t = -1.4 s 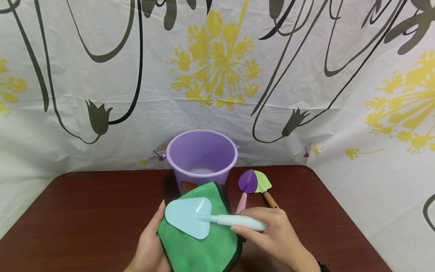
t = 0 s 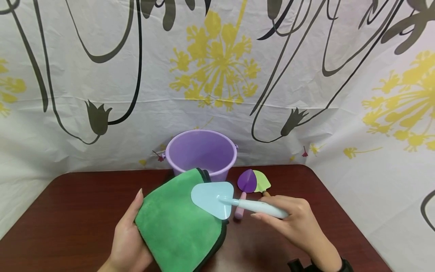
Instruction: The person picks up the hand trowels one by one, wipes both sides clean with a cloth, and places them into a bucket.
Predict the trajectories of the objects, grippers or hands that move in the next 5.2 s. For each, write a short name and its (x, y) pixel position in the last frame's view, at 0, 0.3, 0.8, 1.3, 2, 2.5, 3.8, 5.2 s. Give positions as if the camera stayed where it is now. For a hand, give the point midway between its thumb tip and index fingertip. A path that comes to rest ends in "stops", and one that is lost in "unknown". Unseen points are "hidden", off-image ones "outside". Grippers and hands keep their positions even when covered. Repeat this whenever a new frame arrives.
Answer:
folded green cloth: (181, 221) (180, 220) (180, 218) (199, 229) (193, 226) (182, 220) (185, 224) (197, 233)
light blue trowel: (235, 202) (233, 202) (227, 201) (213, 213) (218, 209) (228, 202) (239, 193) (213, 156)
left hand: (155, 194) (153, 194) (156, 193) (174, 198) (170, 196) (159, 193) (165, 195) (182, 203)
right hand: (259, 213) (256, 213) (249, 213) (238, 223) (241, 219) (251, 212) (261, 204) (227, 159)

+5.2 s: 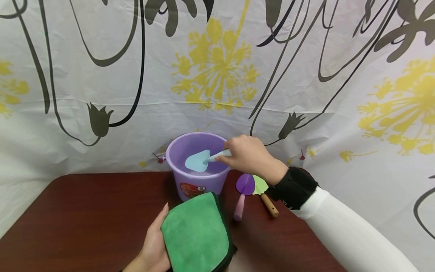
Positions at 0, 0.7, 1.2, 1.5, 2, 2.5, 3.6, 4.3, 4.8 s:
light blue trowel: (213, 158) (207, 163) (203, 165) (204, 167) (204, 172) hidden (215, 170) stops
left hand: (182, 204) (182, 205) (181, 204) (181, 206) (181, 205) (181, 205) (184, 207) (185, 218) (182, 213)
right hand: (226, 161) (215, 165) (211, 168) (207, 170) (208, 172) (214, 173) (209, 155) (228, 166) (233, 195)

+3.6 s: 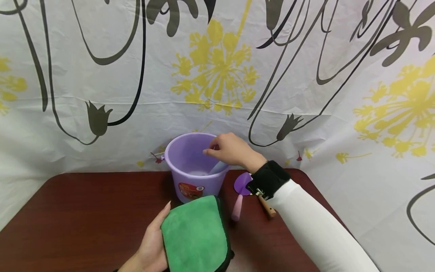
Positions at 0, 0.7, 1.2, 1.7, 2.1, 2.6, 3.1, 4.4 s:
purple trowel with pink handle: (241, 195) (241, 195) (241, 195) (241, 195) (242, 195) (242, 195) (244, 195) (250, 186)
left hand: (183, 206) (184, 217) (181, 213) (183, 211) (183, 212) stops
right hand: (208, 155) (227, 166) (232, 195) (240, 206) (242, 208) (240, 209) (249, 210) (259, 200)

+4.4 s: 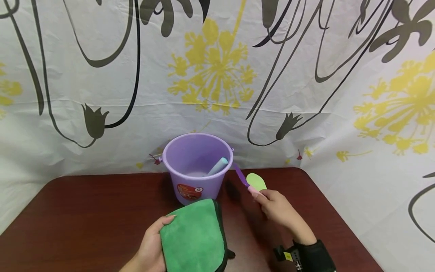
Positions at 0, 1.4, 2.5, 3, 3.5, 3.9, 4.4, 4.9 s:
folded green cloth: (194, 237) (193, 234) hidden (182, 227) (167, 220) (155, 213) (163, 217) (177, 224)
purple trowel with pink handle: (248, 187) (211, 203) (201, 222) (203, 221) (207, 218) (213, 213) (211, 216) (202, 225)
left hand: (183, 216) (175, 211) unknown
right hand: (258, 200) (225, 217) (216, 232) (219, 232) (224, 229) (229, 224) (226, 227) (218, 238)

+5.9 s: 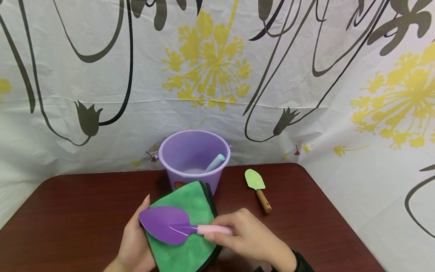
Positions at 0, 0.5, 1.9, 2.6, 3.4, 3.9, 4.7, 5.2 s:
folded green cloth: (183, 228) (181, 227) (172, 223) (181, 227) (186, 231) (189, 233) (175, 225) (161, 219)
purple trowel with pink handle: (191, 230) (193, 228) (222, 213) (215, 212) (201, 215) (201, 215) (204, 209) (207, 207)
left hand: (164, 197) (162, 199) (153, 200) (162, 203) unknown
right hand: (211, 240) (213, 239) (239, 222) (232, 220) (220, 224) (219, 223) (223, 222) (225, 217)

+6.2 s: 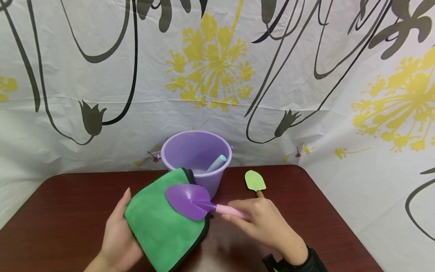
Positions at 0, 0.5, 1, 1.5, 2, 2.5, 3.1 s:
folded green cloth: (167, 220) (188, 230) (190, 233) (180, 227) (160, 217) (148, 208) (155, 207)
purple trowel with pink handle: (210, 207) (205, 212) (204, 213) (206, 209) (209, 208) (207, 212) (206, 214)
left hand: (145, 192) (168, 201) (169, 202) (160, 199) (135, 191) (130, 186) (159, 198)
right hand: (227, 217) (224, 223) (223, 222) (225, 221) (226, 219) (225, 223) (222, 225)

